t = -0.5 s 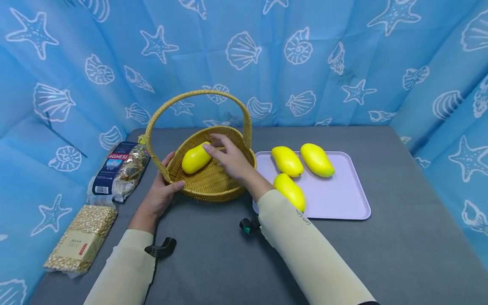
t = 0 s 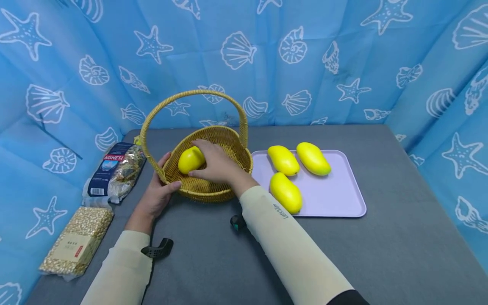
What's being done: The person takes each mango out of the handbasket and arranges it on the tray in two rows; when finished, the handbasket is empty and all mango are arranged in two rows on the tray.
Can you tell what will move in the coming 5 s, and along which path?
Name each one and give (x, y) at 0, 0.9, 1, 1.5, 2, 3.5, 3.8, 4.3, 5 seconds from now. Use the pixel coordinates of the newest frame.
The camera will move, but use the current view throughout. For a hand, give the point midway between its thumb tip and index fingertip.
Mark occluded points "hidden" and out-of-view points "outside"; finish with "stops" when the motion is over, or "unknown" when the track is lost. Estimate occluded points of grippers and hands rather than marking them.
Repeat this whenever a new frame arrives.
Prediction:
yellow mango: (192, 159) (189, 177) (188, 177) (188, 178) (190, 172) (252, 180) (273, 184) (309, 180) (321, 190)
right hand: (195, 157) (194, 175) (194, 176) (195, 176) (198, 171) (260, 184) (281, 187) (317, 183) (327, 192)

